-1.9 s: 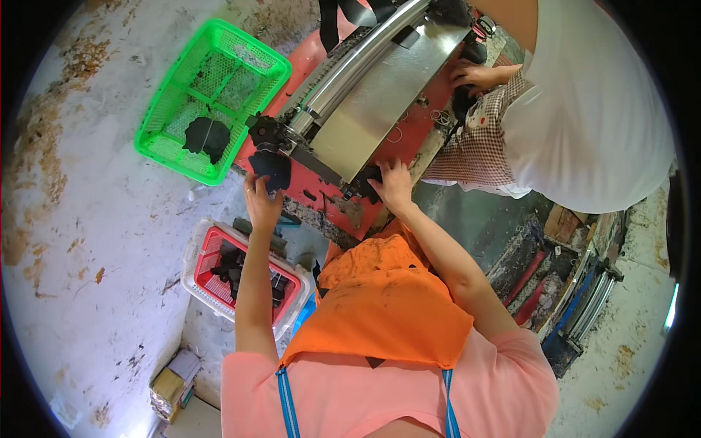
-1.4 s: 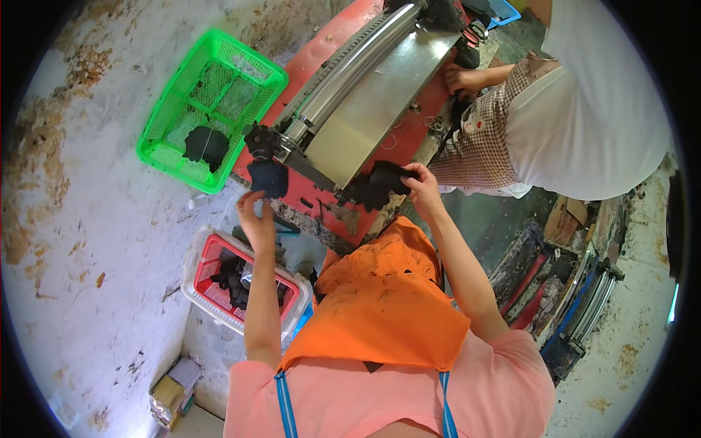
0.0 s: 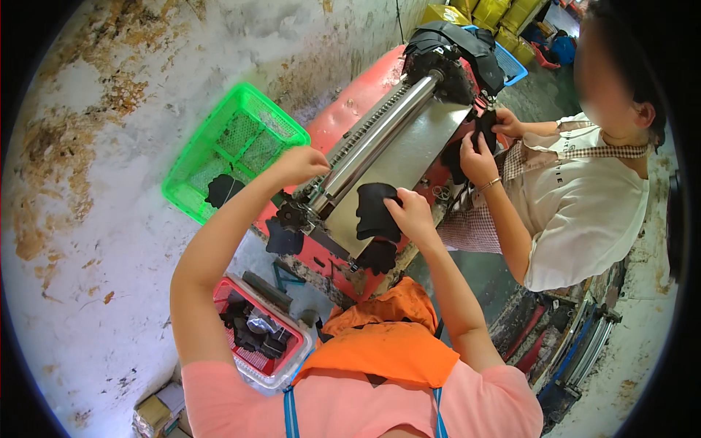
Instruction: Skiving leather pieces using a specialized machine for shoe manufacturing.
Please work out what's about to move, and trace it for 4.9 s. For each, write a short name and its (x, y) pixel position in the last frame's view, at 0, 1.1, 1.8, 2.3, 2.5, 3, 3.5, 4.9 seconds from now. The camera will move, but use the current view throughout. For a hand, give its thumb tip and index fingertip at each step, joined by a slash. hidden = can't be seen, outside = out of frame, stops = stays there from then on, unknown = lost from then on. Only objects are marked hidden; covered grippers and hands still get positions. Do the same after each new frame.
black scalloped leather piece: hidden hidden (334, 158) (325, 149) (283, 235) (283, 235) hidden hidden
left hand: (323, 155)/(314, 153) (314, 153)/(316, 142) (337, 163)/(335, 164) (319, 147)/(323, 131) (267, 175)/(272, 152) (306, 168)/(311, 160) (328, 154)/(334, 149) (330, 159)/(338, 153)
right hand: (384, 200)/(395, 204) (380, 192)/(395, 195) (380, 186)/(395, 193) (390, 173)/(399, 176) (392, 202)/(394, 192) (382, 193)/(392, 194) (377, 182)/(389, 182) (378, 200)/(383, 196)

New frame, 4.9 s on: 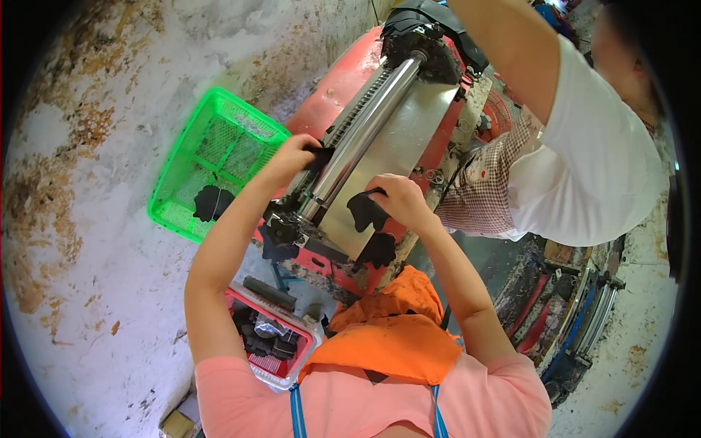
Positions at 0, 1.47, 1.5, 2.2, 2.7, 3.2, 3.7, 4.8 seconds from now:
stack of black leather pieces: hidden (365, 197) (359, 199) (344, 177) (368, 207) (359, 192) (364, 177) hidden
left hand: (314, 156)/(322, 149) (262, 224)/(254, 213) (253, 212)/(242, 199) (330, 150)/(324, 148) (317, 160)/(315, 162) (316, 164)/(319, 158) (314, 154)/(315, 152) (259, 232)/(249, 216)
right hand: (369, 195)/(375, 189) (373, 187)/(374, 177) (371, 187)/(370, 177) (358, 162)/(357, 161) (371, 188)/(387, 195) (364, 167)/(376, 169) (382, 166)/(391, 155) (380, 250)/(381, 232)

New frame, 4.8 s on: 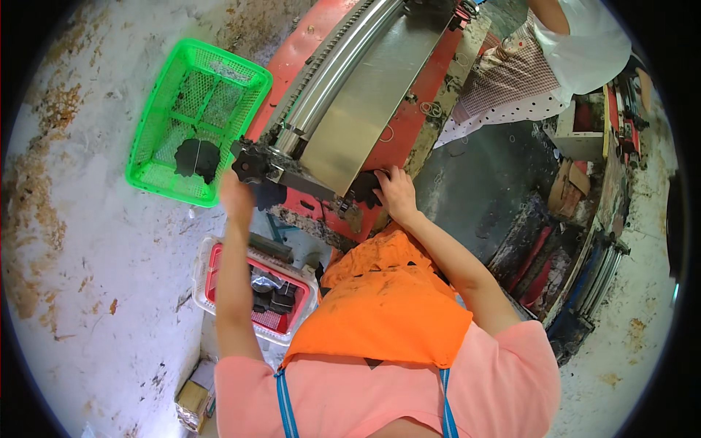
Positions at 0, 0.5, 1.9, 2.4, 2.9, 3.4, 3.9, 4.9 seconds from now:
stack of black leather pieces: (367, 188) (380, 182) (426, 138) (385, 161) (362, 146) (352, 146) (364, 140) (362, 143)
black scalloped leather piece: hidden hidden hidden hidden hidden (304, 88) (267, 188) hidden
left hand: (247, 177)/(235, 160) (292, 217)/(289, 208) (404, 165)/(433, 150) (359, 127)/(356, 119) (326, 70)/(304, 28) (295, 79)/(299, 71) (313, 94)/(314, 93) (314, 84)/(315, 89)
right hand: (378, 191)/(379, 170) (392, 176)/(393, 168) (436, 118)/(438, 116) (388, 116)/(381, 110) (368, 104)/(376, 115) (359, 124)/(362, 118) (363, 113)/(375, 113) (359, 117)/(369, 111)

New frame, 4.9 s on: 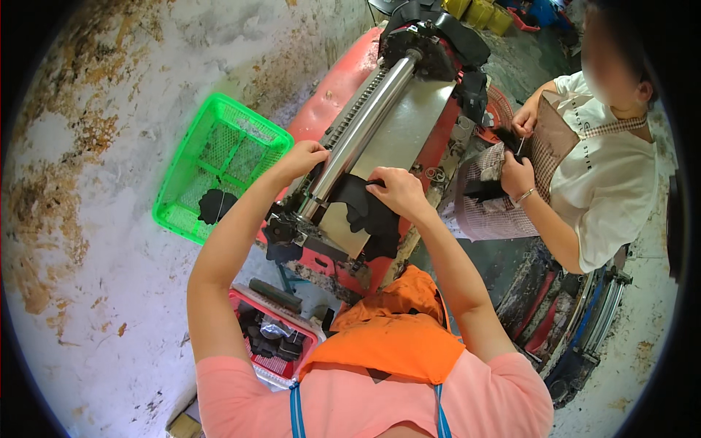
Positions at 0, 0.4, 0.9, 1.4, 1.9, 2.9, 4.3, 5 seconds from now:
stack of black leather pieces: (368, 212) (373, 209) (374, 211) (381, 205) (377, 211) (380, 215) (371, 202) (374, 204)
black scalloped leather piece: hidden (309, 158) (288, 163) (282, 245) (282, 245) hidden hidden hidden
black scalloped leather piece: hidden hidden hidden hidden hidden (313, 150) (283, 240) (284, 250)
left hand: (326, 153)/(327, 156) (296, 147)/(303, 141) (284, 156)/(278, 143) (263, 221)/(257, 217) (343, 142)/(344, 137) (310, 144)/(311, 140) (288, 254)/(286, 245) (299, 152)/(303, 143)
right hand: (366, 186)/(375, 180) (377, 185)/(384, 182) (377, 189)/(390, 187) (387, 184)/(392, 179) (378, 188)/(390, 194) (377, 165)/(389, 177) (385, 187)/(385, 177) (380, 178)/(385, 172)

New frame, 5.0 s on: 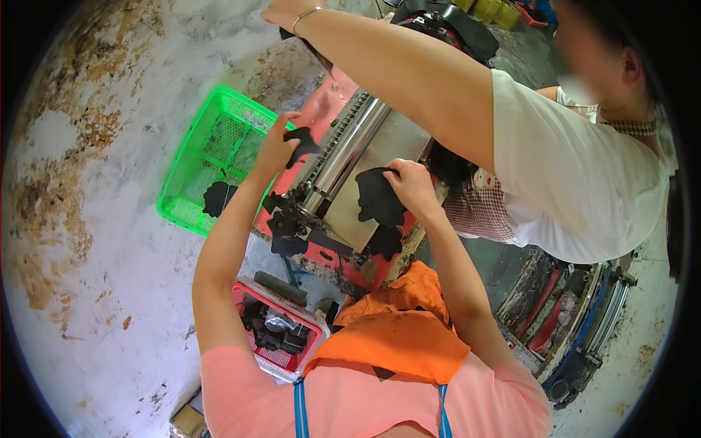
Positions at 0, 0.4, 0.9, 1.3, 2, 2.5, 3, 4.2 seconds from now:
stack of black leather pieces: (379, 197) (373, 203) (374, 198) (372, 196) (384, 197) (392, 183) (401, 202) hidden
black scalloped leather piece: (301, 145) (318, 146) (316, 151) (324, 146) (286, 235) (286, 235) (286, 235) hidden
left hand: (304, 144)/(307, 135) (315, 147)/(319, 138) (313, 146)/(316, 141) (319, 149)/(320, 143) (294, 139)/(292, 132) (257, 187)/(246, 160) (310, 176)/(309, 161) (356, 194)/(373, 177)
right hand: (385, 171)/(390, 166) (375, 180)/(384, 179) (369, 178)/(382, 179) (372, 161)/(386, 169) (375, 183)/(392, 185) (398, 145)/(407, 157) (411, 194)/(411, 183) (400, 194)/(393, 184)

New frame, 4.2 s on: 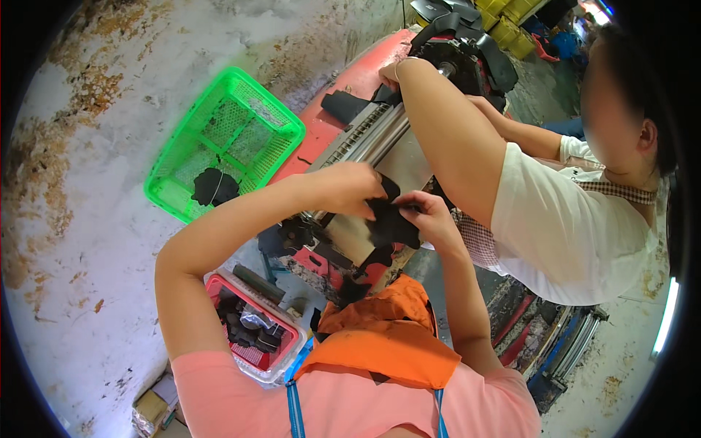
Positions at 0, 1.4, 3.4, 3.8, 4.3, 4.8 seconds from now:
black scalloped leather piece: hidden (335, 151) (289, 156) (254, 165) (224, 235) (217, 252)
small dark leather piece: hidden hidden hidden (306, 162) (270, 161) (220, 162)
left hand: (360, 208)/(380, 193) (335, 144)/(340, 135) (278, 147)/(283, 141) (252, 166)/(239, 144) (223, 255)/(220, 254) (223, 278)/(218, 283)
right hand: (403, 214)/(398, 202) (394, 195)/(394, 192) (386, 248)/(386, 246) (318, 152)/(316, 135) (306, 165)/(311, 161) (249, 147)/(238, 148)

